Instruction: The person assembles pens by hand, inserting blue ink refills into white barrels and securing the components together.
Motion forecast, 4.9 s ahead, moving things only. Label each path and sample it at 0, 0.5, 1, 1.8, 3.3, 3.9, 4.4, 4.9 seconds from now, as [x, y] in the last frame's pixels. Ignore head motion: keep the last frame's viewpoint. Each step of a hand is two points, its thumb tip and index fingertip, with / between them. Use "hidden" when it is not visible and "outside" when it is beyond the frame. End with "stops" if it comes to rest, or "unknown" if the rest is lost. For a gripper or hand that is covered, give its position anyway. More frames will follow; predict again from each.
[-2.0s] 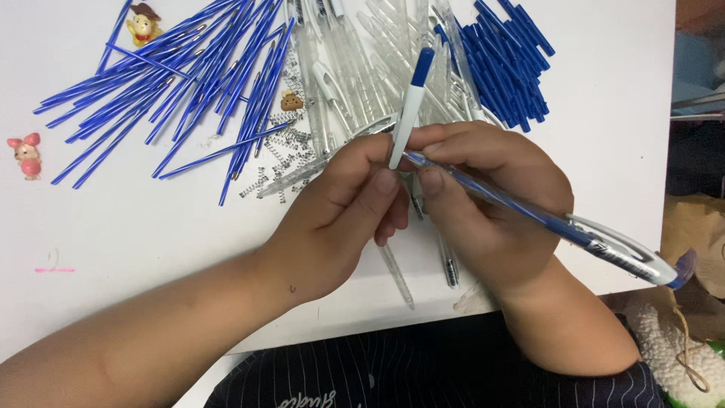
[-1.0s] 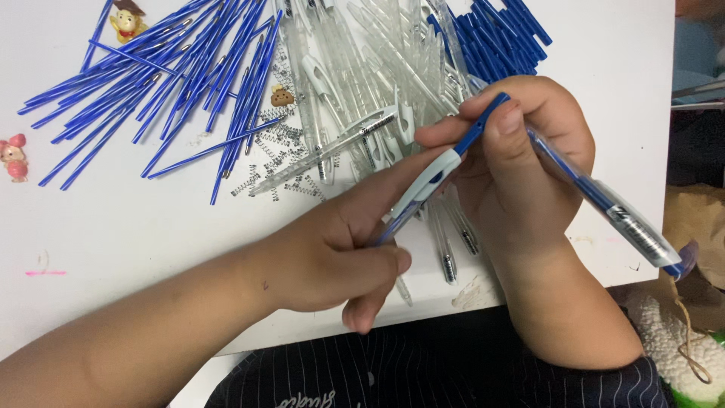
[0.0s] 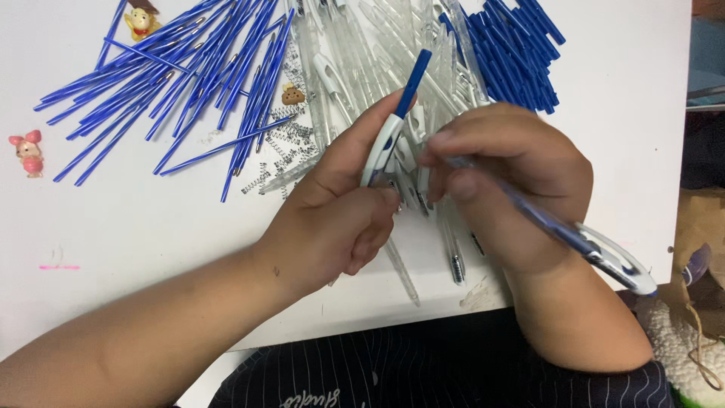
blue retractable pen with white clip: [549, 224] [518, 224] [520, 231] [540, 214] [515, 217] outside [661, 149] [569, 191]
clear pen barrel with white clip: [376, 164] [376, 168] [380, 173] [376, 172] [438, 172] [649, 113] [529, 122] hidden
blue ink refill: hidden hidden hidden hidden [390, 161] [442, 177] [407, 126] [420, 146]
left hand: [388, 199]/[399, 95] [389, 200]/[396, 98] [391, 192]/[399, 105] [391, 203]/[404, 95] [345, 128]/[341, 136] [400, 181]/[423, 194] [354, 147]/[387, 155] [379, 166]/[405, 170]
right hand: [454, 172]/[442, 142] [423, 176]/[420, 152] [428, 175]/[422, 153] [471, 159]/[439, 138] [410, 197]/[426, 142] outside/[699, 59] [566, 56]/[584, 72] [494, 105]/[479, 95]

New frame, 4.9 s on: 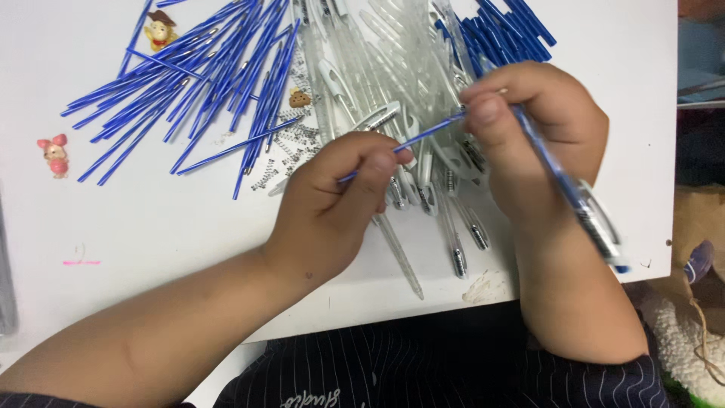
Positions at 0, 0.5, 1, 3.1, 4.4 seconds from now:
blue retractable pen with white clip: [560, 176] [453, 222] [406, 231] [545, 152] [523, 208]
clear pen barrel with white clip: hidden hidden hidden [396, 97] [400, 133]
dark blue pen plunger: hidden hidden hidden [438, 25] [428, 59]
left hand: [381, 154]/[406, 161] [262, 44]/[266, 47] [266, 82]/[245, 55] [374, 132]/[395, 90] [399, 162]/[413, 119]
right hand: [487, 97]/[474, 90] [397, 139]/[397, 137] [354, 199]/[361, 171] [513, 88]/[517, 34] [423, 164]/[428, 148]

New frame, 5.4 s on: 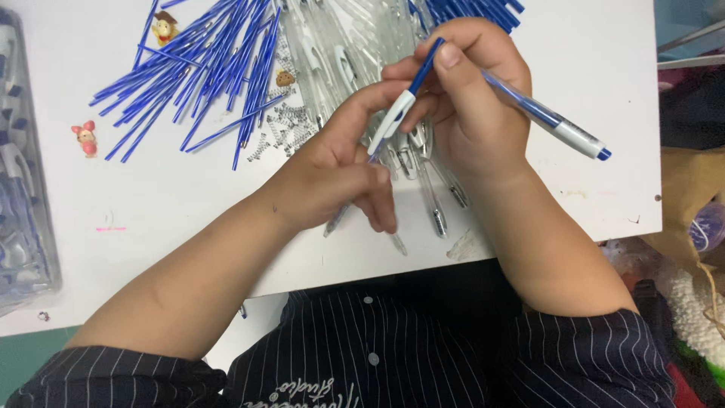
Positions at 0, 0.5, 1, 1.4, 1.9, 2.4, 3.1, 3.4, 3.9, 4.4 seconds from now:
blue retractable pen with white clip: [532, 109] [499, 128] [471, 133] [485, 124] [665, 46] [517, 75] [560, 120] [712, 108] [502, 68] [565, 100]
clear pen barrel with white clip: [372, 153] [346, 115] [350, 113] [353, 114] [372, 127] [326, 123] [495, 70] [598, 17] hidden hidden
dark blue pen plunger: [426, 66] [375, 22] [377, 27] [380, 28] [524, 10] hidden hidden hidden hidden hidden
blue ink refill: hidden hidden hidden hidden hidden [327, 128] [417, 96] [406, 87] [365, 45] [358, 62]
left hand: [387, 173]/[407, 86] [353, 144]/[358, 40] [360, 147]/[360, 44] [358, 156]/[363, 44] [379, 149]/[390, 70] [308, 77]/[347, 59] [355, 95]/[380, 95] [364, 106]/[376, 107] [326, 70]/[341, 85] [329, 84]/[337, 90]
right hand: [442, 46]/[425, 50] [407, 81]/[404, 59] [376, 104]/[378, 83] [394, 85]/[392, 71] outside [435, 23]/outside [530, 81]/[489, 56] outside/[625, 21] [440, 14]/[452, 34] [498, 10]/[490, 30]

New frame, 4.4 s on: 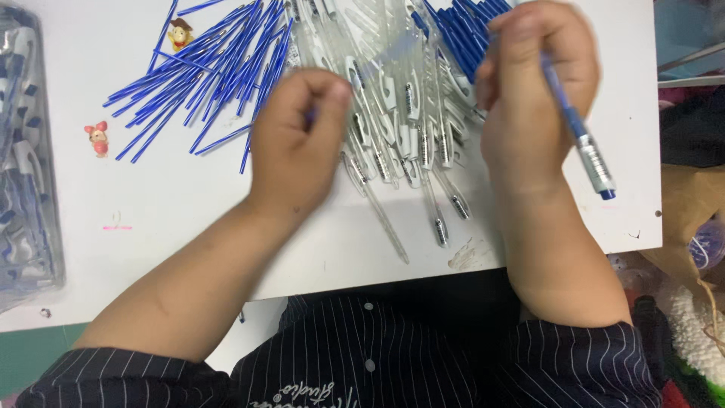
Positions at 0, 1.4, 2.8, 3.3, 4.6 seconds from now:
blue retractable pen with white clip: [569, 113] [459, 129] [534, 172] [527, 185] [477, 207]
clear pen barrel with white clip: hidden hidden [440, 109] [351, 110] [381, 135]
dark blue pen plunger: hidden hidden [382, 198] [432, 162] [409, 65]
left hand: [339, 90]/[346, 97] outside [402, 158]/[418, 159] [395, 160]/[384, 117] [374, 144]/[392, 140]
right hand: [506, 25]/[497, 44] [414, 52]/[424, 50] [499, 105]/[498, 54] [462, 138]/[466, 115] [411, 169]/[418, 137]

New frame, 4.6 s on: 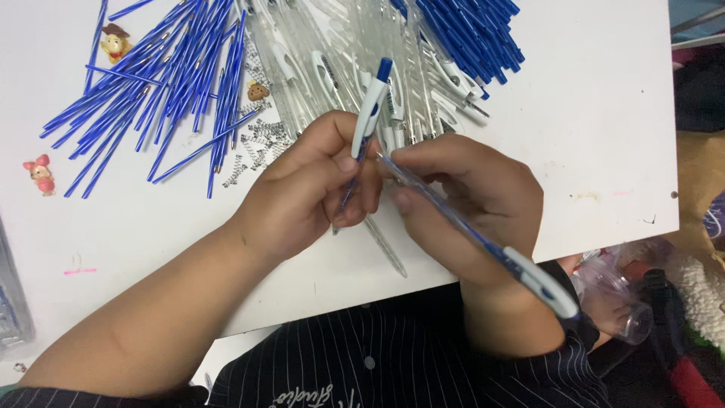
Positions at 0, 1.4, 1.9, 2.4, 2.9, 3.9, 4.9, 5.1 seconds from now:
blue retractable pen with white clip: [476, 235] [574, 188] [643, 181] [584, 161] [545, 195] [276, 146] [400, 175] [459, 132]
clear pen barrel with white clip: [359, 153] [351, 256] [351, 240] [349, 220] [364, 237] [158, 92] [315, 122] hidden
dark blue pen plunger: [384, 70] [457, 158] [565, 105] hidden hidden hidden hidden hidden
blue ink refill: hidden hidden [467, 150] [452, 102] [466, 132] [190, 87] hidden hidden
left hand: [353, 164]/[373, 157] [392, 232]/[439, 162] [389, 219]/[431, 163] [382, 198]/[411, 134] [395, 220]/[429, 150] outside [226, 31]/[219, 82] [191, 18]/[193, 71]
right hand: [397, 193]/[402, 156] [507, 121]/[482, 123] [628, 88]/[603, 80] [546, 78]/[555, 66] [482, 118]/[466, 116] [195, 107]/[212, 109] [298, 121]/[315, 126] [375, 44]/[377, 23]

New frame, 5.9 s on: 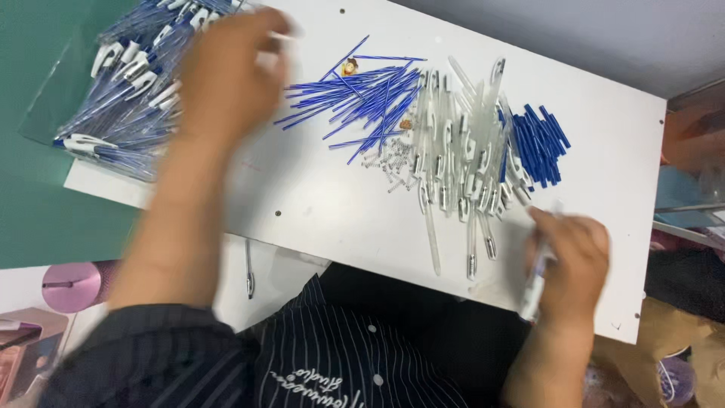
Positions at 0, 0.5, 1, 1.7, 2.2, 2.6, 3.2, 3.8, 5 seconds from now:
blue retractable pen with white clip: [539, 266] [632, 329] [541, 308] [573, 182] [552, 192] [550, 177] [534, 240] [513, 229] [540, 231]
blue retractable pen with white clip: hidden hidden [373, 163] [452, 179] [456, 171] [450, 163] [457, 177] [462, 176] [480, 199]
left hand: [276, 53]/[289, 37] [186, 67]/[171, 72] [372, 149]/[359, 142] [455, 189]/[450, 189] [450, 178]/[470, 181] [441, 180]/[467, 172] [449, 187]/[477, 177] [455, 186]/[482, 176] [467, 206]/[489, 208]
right hand: [539, 235]/[532, 210] [636, 291]/[638, 280] [527, 249]/[546, 237] [585, 127]/[575, 108] [562, 173]/[515, 129] [527, 133]/[526, 118] [494, 207]/[502, 188] [463, 197]/[474, 179] [524, 183]/[503, 179]

